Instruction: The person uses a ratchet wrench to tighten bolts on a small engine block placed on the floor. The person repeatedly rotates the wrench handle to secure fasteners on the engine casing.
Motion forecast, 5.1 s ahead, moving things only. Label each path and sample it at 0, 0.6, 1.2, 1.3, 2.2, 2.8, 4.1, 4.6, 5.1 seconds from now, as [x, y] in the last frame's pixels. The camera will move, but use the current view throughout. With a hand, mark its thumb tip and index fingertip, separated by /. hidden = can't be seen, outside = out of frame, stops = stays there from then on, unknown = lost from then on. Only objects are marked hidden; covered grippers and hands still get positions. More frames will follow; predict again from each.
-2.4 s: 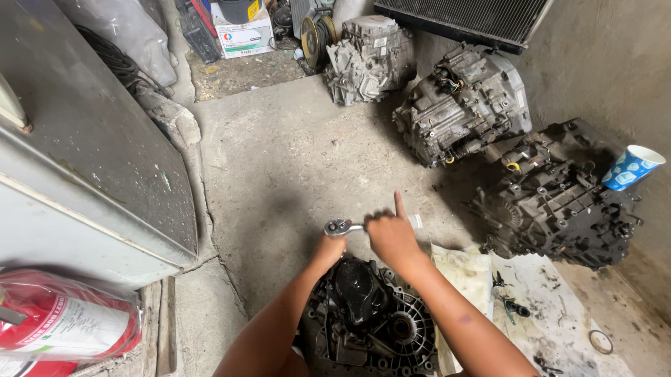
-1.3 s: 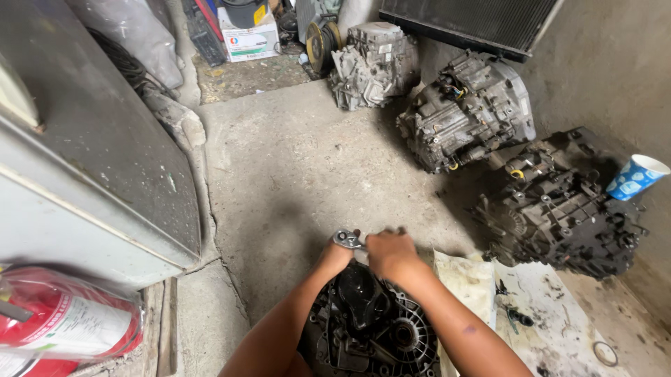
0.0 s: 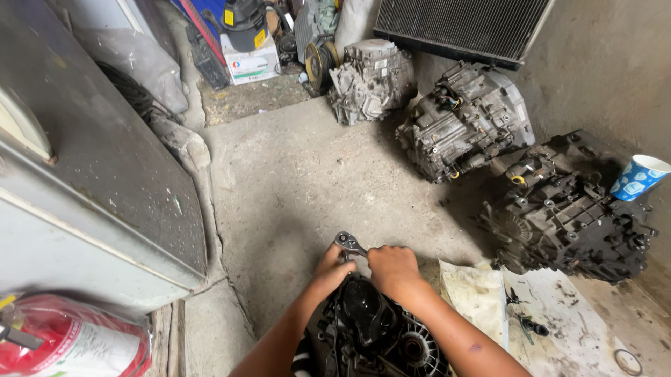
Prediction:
chrome ratchet wrench: [369, 254] [376, 248] [369, 231] [373, 229] [381, 258] [377, 234] [379, 231] [387, 230] [380, 228]
left hand: [355, 254]/[356, 250] [354, 235]/[355, 254] [368, 246]/[362, 263] [362, 244]/[356, 260] [352, 252]/[353, 253] [366, 244]/[365, 247] [364, 237]/[363, 240] [371, 241]/[369, 241] [370, 227]/[362, 240]
right hand: [379, 270]/[378, 269] [390, 259]/[391, 251] [382, 224]/[368, 209] [381, 233]/[379, 224] [403, 276]/[394, 259] [371, 222]/[386, 221] [378, 227]/[387, 227] [383, 224]/[402, 227] [380, 224]/[394, 227]

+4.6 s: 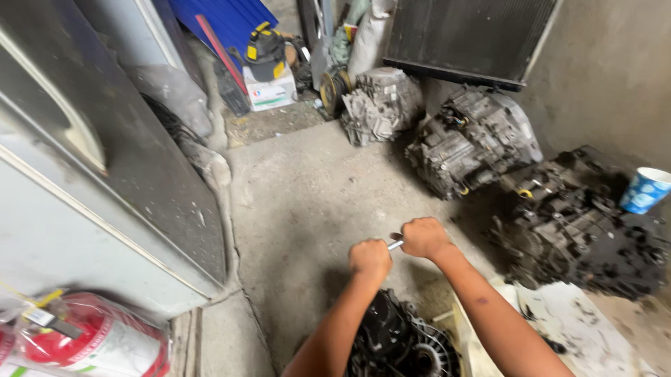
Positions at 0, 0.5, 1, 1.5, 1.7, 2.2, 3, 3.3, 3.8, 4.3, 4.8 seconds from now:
chrome ratchet wrench: [397, 244] [389, 241] [395, 256] [397, 275] [394, 280] [391, 286] [398, 241] [397, 265] [399, 242] [398, 239] [402, 264]
left hand: [381, 254]/[379, 255] [380, 240]/[372, 253] [385, 251]/[368, 263] [389, 258]/[369, 264] [387, 261]/[368, 264] [388, 260]/[371, 261] [380, 249]/[376, 248] [375, 256]/[372, 253] [380, 249]/[376, 249] [381, 242]/[374, 249] [377, 254]/[374, 249]
right hand: [393, 237]/[412, 240] [390, 237]/[404, 241] [400, 254]/[412, 262] [404, 284]/[414, 289] [403, 292]/[411, 299] [388, 296]/[405, 306] [404, 237]/[419, 244] [415, 271]/[420, 280] [404, 237]/[415, 238] [404, 232]/[419, 238] [414, 270]/[424, 275]

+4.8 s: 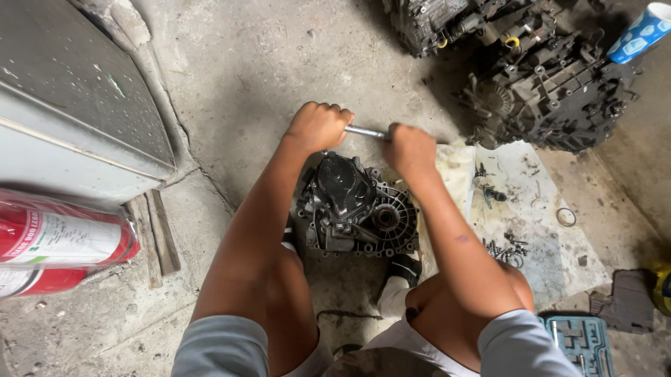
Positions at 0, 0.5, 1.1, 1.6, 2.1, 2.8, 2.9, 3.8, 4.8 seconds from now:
chrome ratchet wrench: [369, 133] [429, 165] [410, 188] [406, 187] [406, 187] [399, 188] [399, 188] [422, 174] [422, 180]
left hand: [343, 124]/[339, 119] [386, 166]/[381, 161] [373, 192]/[374, 178] [372, 189]/[369, 179] [374, 192]/[365, 188] [379, 187]/[363, 203] [378, 188]/[365, 199] [396, 178]/[394, 171] [391, 184]/[386, 183]
right hand: [381, 139]/[391, 143] [449, 166]/[459, 166] [425, 194]/[432, 189] [421, 194]/[429, 190] [416, 194]/[424, 191] [407, 176]/[422, 185] [409, 176]/[422, 187] [429, 167]/[447, 175] [433, 184]/[444, 182]

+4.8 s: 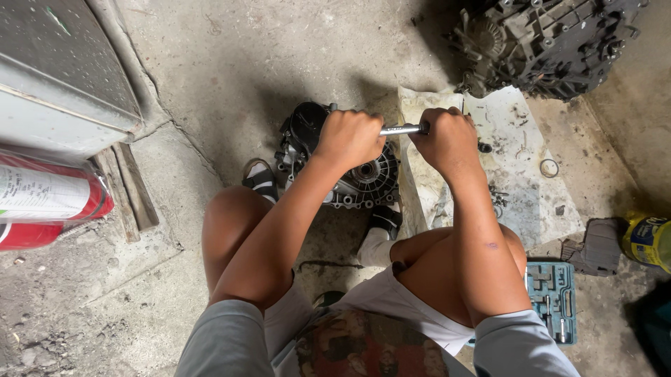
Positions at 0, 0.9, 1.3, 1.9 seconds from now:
chrome ratchet wrench: [403, 130] [408, 132] [395, 107] [403, 111]
left hand: [371, 135]/[366, 134] [384, 140]/[370, 137] [376, 129]/[366, 141] [381, 132]/[380, 138]
right hand: [414, 133]/[425, 131] [415, 137]/[425, 131] [392, 99]/[409, 93] [409, 100]/[417, 105]

